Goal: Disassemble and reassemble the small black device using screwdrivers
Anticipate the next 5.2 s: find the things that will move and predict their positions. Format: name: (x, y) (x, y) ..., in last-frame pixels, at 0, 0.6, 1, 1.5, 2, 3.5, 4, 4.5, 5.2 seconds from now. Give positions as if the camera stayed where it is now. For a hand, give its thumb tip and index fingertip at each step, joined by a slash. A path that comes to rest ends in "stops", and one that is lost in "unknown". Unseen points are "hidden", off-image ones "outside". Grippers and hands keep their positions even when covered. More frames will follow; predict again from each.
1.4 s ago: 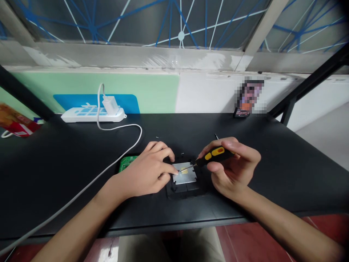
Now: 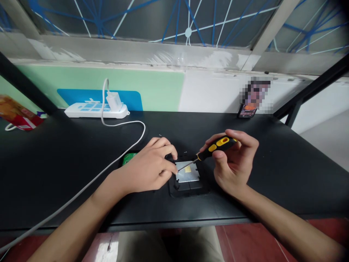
left hand: (169, 166)/(178, 177) (168, 166)/(177, 176) (170, 169)/(176, 177) (169, 169)/(176, 177) (168, 169)/(175, 178) (167, 167)/(176, 176) (166, 167)/(176, 174) (171, 168)/(172, 172) (169, 170)/(178, 177)
right hand: (213, 152)/(227, 134) (214, 152)/(227, 135) (215, 152)/(230, 135) (213, 154)/(227, 137) (209, 154)/(228, 139) (208, 155)/(230, 136) (208, 153)/(226, 136) (208, 153)/(226, 137) (205, 156)/(231, 139)

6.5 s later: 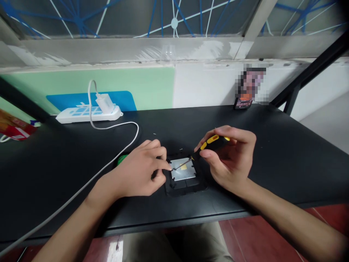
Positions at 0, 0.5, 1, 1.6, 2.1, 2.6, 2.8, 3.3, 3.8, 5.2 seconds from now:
left hand: (160, 169)/(171, 174) (160, 171)/(171, 175) (160, 170)/(170, 174) (161, 171)/(169, 176) (161, 170)/(169, 175) (161, 171)/(169, 176) (162, 171)/(170, 176) (160, 173)/(166, 179) (160, 173)/(168, 179) (159, 176)/(164, 185)

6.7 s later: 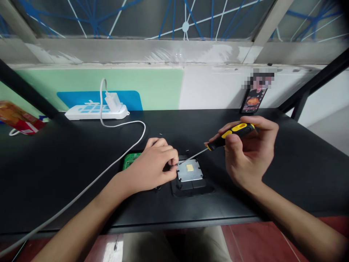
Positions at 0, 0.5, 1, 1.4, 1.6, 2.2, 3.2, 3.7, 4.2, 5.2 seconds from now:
black and yellow screwdriver: (219, 141) (214, 144) (212, 146) (205, 143) (205, 143) (203, 145) (188, 145) (193, 145) (192, 150) (194, 156)
left hand: (172, 166)/(172, 169) (171, 167)/(171, 171) (171, 166)/(170, 169) (164, 163)/(171, 169) (165, 162)/(169, 173) (167, 165)/(176, 166) (182, 206)/(187, 157) (184, 206)/(184, 159) (185, 207)/(186, 159) (184, 206)/(188, 160)
right hand: (226, 134)/(244, 122) (219, 141)/(242, 127) (217, 145)/(238, 126) (203, 142)/(222, 113) (202, 143)/(219, 115) (201, 145)/(217, 118) (183, 154)/(186, 124) (191, 148)/(195, 121) (198, 154)/(201, 129) (200, 163)/(199, 136)

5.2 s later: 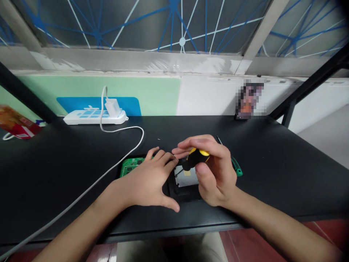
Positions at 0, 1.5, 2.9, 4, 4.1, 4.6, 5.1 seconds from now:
black and yellow screwdriver: (190, 161) (184, 157) (187, 155) (185, 152) (186, 156) (185, 154) (190, 159)
right hand: (196, 168)/(195, 141) (188, 165)/(188, 138) (195, 159)/(188, 132) (182, 159)/(184, 136) (179, 158)/(187, 141) (193, 155)/(190, 130) (196, 158)/(193, 140)

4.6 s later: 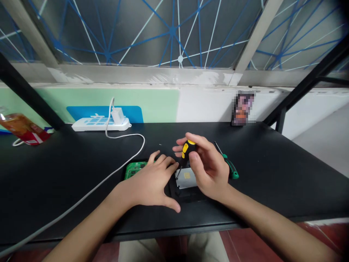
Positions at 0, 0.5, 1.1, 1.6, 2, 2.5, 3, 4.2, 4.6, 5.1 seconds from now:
black and yellow screwdriver: (185, 156) (189, 160) (188, 162) (187, 161) (187, 157) (186, 162) (186, 160) (186, 157) (192, 156) (213, 152)
right hand: (191, 157)/(188, 135) (194, 160)/(191, 144) (188, 166)/(187, 147) (178, 164)/(183, 147) (190, 160)/(190, 137) (192, 165)/(187, 144) (179, 164)/(183, 147) (183, 161)/(185, 144) (187, 161)/(194, 140) (204, 138)/(205, 133)

